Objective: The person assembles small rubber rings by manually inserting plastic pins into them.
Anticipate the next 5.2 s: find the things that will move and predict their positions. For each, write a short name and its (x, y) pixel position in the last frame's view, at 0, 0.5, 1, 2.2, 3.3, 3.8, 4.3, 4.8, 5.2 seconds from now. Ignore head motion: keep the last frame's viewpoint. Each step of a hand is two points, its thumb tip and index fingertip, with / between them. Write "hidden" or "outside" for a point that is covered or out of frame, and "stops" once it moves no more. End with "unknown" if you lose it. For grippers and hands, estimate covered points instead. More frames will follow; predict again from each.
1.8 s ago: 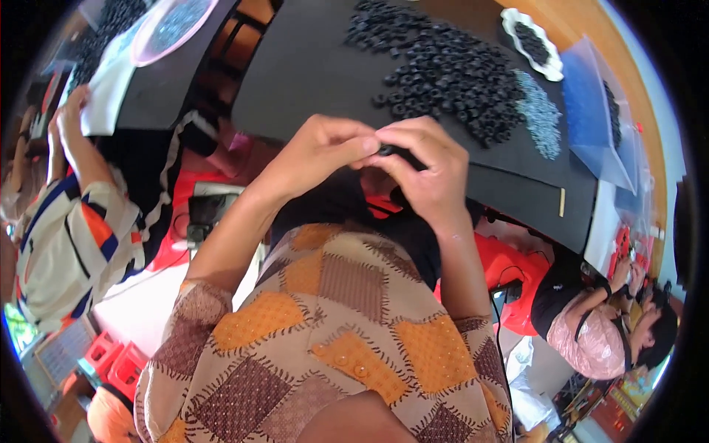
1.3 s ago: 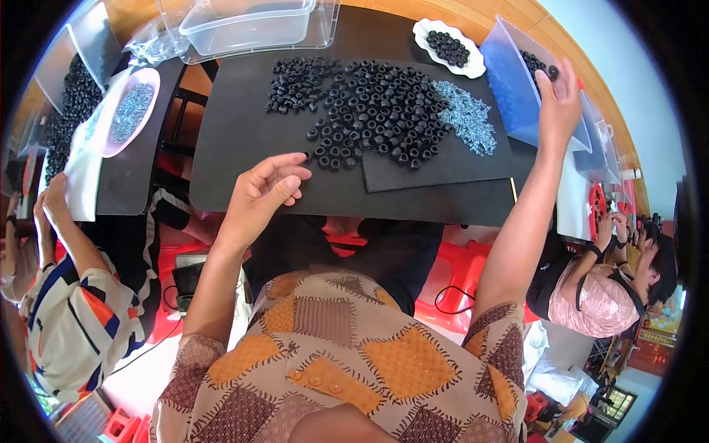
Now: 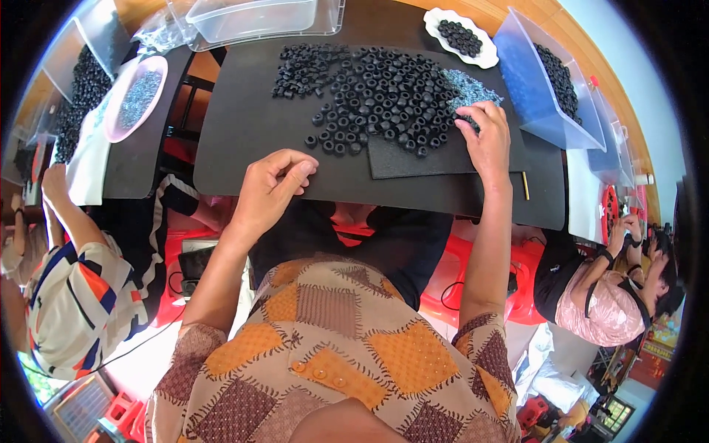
black rubber ring: hidden hidden hidden (315, 169) (296, 174) (251, 143) (264, 156) (306, 168) (306, 171)
small light blue plastic pin: hidden hidden hidden (360, 168) hidden (252, 141) (266, 154) hidden hidden
small black plastic insert: hidden hidden hidden hidden hidden hidden (324, 117) (319, 167) (315, 173)
left hand: (307, 164)/(314, 167) (308, 174)/(316, 169) (328, 181)/(336, 169) (309, 182)/(313, 160) (298, 182)/(299, 167) (246, 154)/(247, 136) (259, 166)/(262, 147) (297, 177)/(302, 156) (302, 181)/(305, 162)
right hand: (461, 121)/(462, 112) (463, 122)/(467, 117) (344, 191)/(344, 184) (364, 168)/(366, 155) (311, 181)/(298, 168) (325, 95)/(331, 90) (322, 119)/(323, 117) (326, 175)/(326, 166) (322, 180)/(321, 175)

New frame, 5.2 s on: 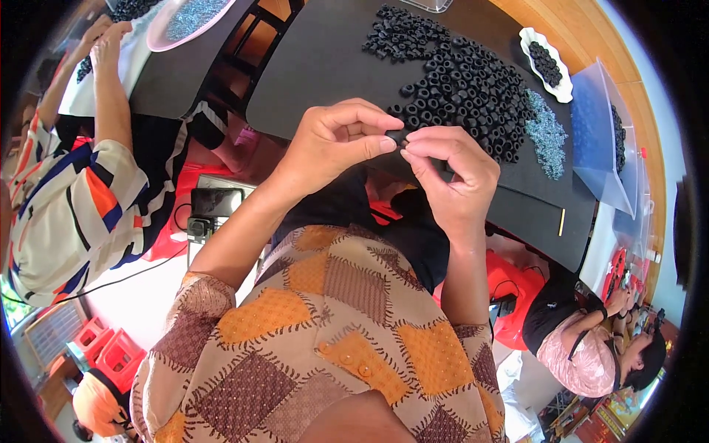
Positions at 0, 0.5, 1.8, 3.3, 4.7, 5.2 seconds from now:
black rubber ring: (395, 137) (387, 138) (369, 137) hidden (372, 130) (391, 131)
small black plastic insert: (405, 143) (396, 144) (377, 137) hidden hidden hidden
left hand: (389, 146)/(396, 128) (380, 143)/(388, 127) (365, 143)/(370, 128) (362, 142)/(363, 128) (364, 138)/(365, 122) (383, 139)/(390, 123)
right hand: (408, 153)/(414, 147) (395, 154)/(404, 145) (380, 147)/(386, 130) (336, 69)/(345, 28) (383, 137)/(387, 129) (397, 139)/(401, 136)

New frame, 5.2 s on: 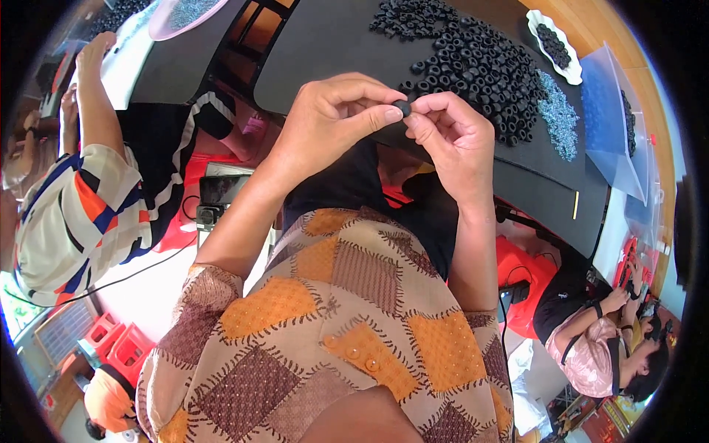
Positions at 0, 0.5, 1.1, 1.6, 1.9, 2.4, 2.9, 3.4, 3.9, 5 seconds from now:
black rubber ring: (401, 109) (398, 118) (395, 131) (386, 147) (397, 141) (391, 111) (402, 119) (420, 121) (414, 118) (408, 126)
small light blue plastic pin: hidden hidden hidden hidden (398, 142) (393, 113) (404, 120) (423, 122) (417, 119) hidden
small black plastic insert: hidden hidden hidden hidden hidden hidden (501, 139) (477, 136) (447, 128) (423, 132)
left hand: (393, 117)/(400, 100) (390, 122)/(399, 107) (373, 131)/(391, 115) (371, 151)/(387, 133) (377, 144)/(395, 126) (371, 114)/(391, 96) (381, 118)/(400, 101) (401, 123)/(417, 104) (397, 123)/(412, 101) (400, 134)/(408, 112)
right hand: (408, 117)/(411, 113) (409, 133)/(412, 127) (410, 140)/(414, 135) (397, 155)/(401, 147) (440, 153)/(444, 145) (507, 149)/(515, 144) (500, 143)/(506, 137) (476, 141)/(477, 129) (444, 138)/(450, 121) (422, 144)/(431, 133)

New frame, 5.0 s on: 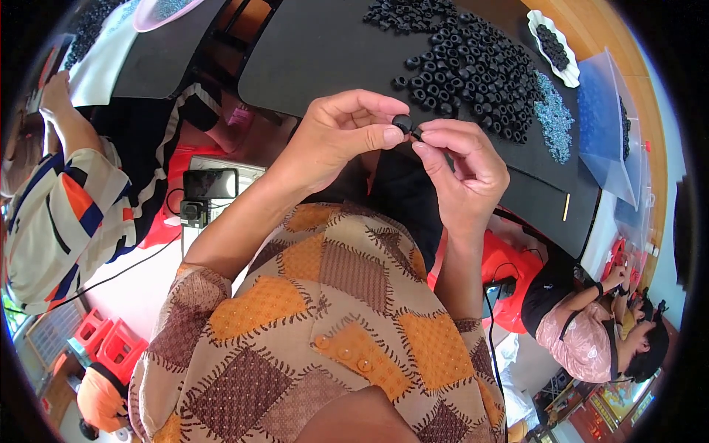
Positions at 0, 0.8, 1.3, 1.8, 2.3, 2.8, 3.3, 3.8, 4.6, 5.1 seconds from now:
black rubber ring: (402, 124) (382, 119) (359, 103) (364, 106) hidden hidden hidden hidden hidden hidden
small black plastic insert: (418, 132) (394, 124) hidden hidden hidden hidden hidden hidden hidden hidden
left hand: (393, 133)/(403, 110) (376, 133)/(383, 113) (354, 111)/(359, 89) (361, 112)/(365, 89) (367, 119)/(370, 101) (364, 116)/(367, 103) (368, 113)/(370, 99) (370, 119)/(370, 103) (373, 119)/(373, 105) (365, 113)/(369, 100)
right hand: (416, 144)/(427, 133) (394, 131)/(401, 120) (365, 112)/(371, 94) (369, 111)/(373, 104) (387, 102)/(390, 98) (326, 20)/outside (377, 21)/(392, 57) (372, 26)/(394, 67) (386, 32)/(403, 76) (399, 17)/(419, 71)

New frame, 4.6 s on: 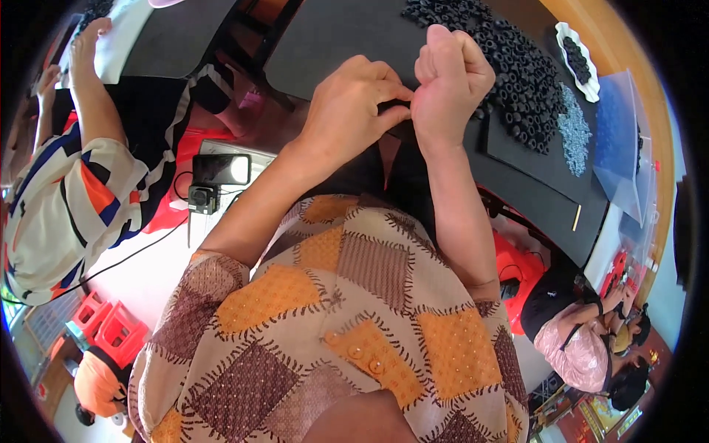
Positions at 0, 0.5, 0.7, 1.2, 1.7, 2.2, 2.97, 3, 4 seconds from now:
black rubber ring: hidden hidden hidden (409, 100) (411, 96) (423, 97) (405, 85) (405, 86) (421, 120)
small black plastic insert: hidden hidden hidden hidden hidden hidden (426, 105) (425, 105) (437, 123)
left hand: (404, 117)/(406, 104) (397, 111)/(402, 98) (398, 109)/(402, 96) (401, 104)/(405, 88) (403, 99)/(409, 84) (413, 102)/(417, 93) (390, 83)/(405, 67) (390, 86)/(405, 69) (416, 125)/(424, 110)
right hand: (432, 34)/(444, 80) (451, 23)/(465, 79) (422, 35)/(441, 83) (436, 114)/(441, 92) (419, 106)/(423, 96) (428, 108)/(432, 99) (426, 110)/(428, 104) (426, 109)/(428, 102) (436, 128)/(443, 112)

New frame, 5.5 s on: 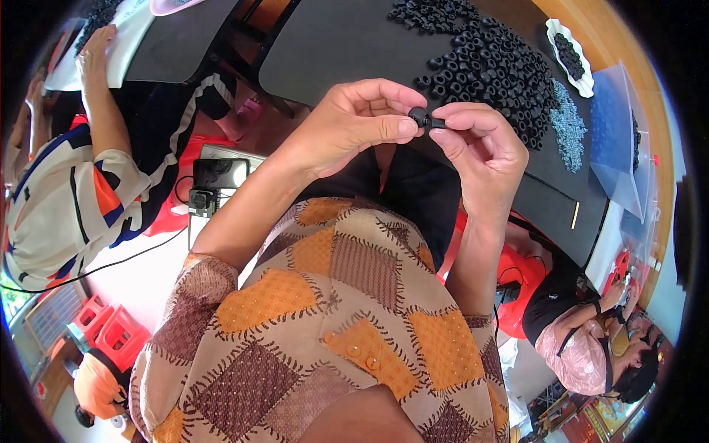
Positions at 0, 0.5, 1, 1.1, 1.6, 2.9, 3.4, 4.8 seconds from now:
black rubber ring: (418, 116) (418, 116) (418, 119) (415, 118) (400, 119) (386, 118) (385, 120) (392, 113)
small black plastic insert: (438, 123) (429, 122) (431, 122) (427, 120) (409, 120) hidden hidden hidden
left hand: (407, 126)/(420, 103) (409, 129)/(416, 108) (412, 127)/(418, 110) (408, 127)/(415, 109) (395, 128)/(407, 107) (382, 122)/(394, 94) (385, 126)/(392, 101) (384, 122)/(386, 106)
right hand: (436, 131)/(446, 118) (429, 130)/(439, 122) (430, 129)/(441, 122) (429, 128)/(439, 123) (409, 130)/(416, 124) (396, 126)/(397, 110) (394, 123)/(397, 116) (495, 42)/(479, 94)

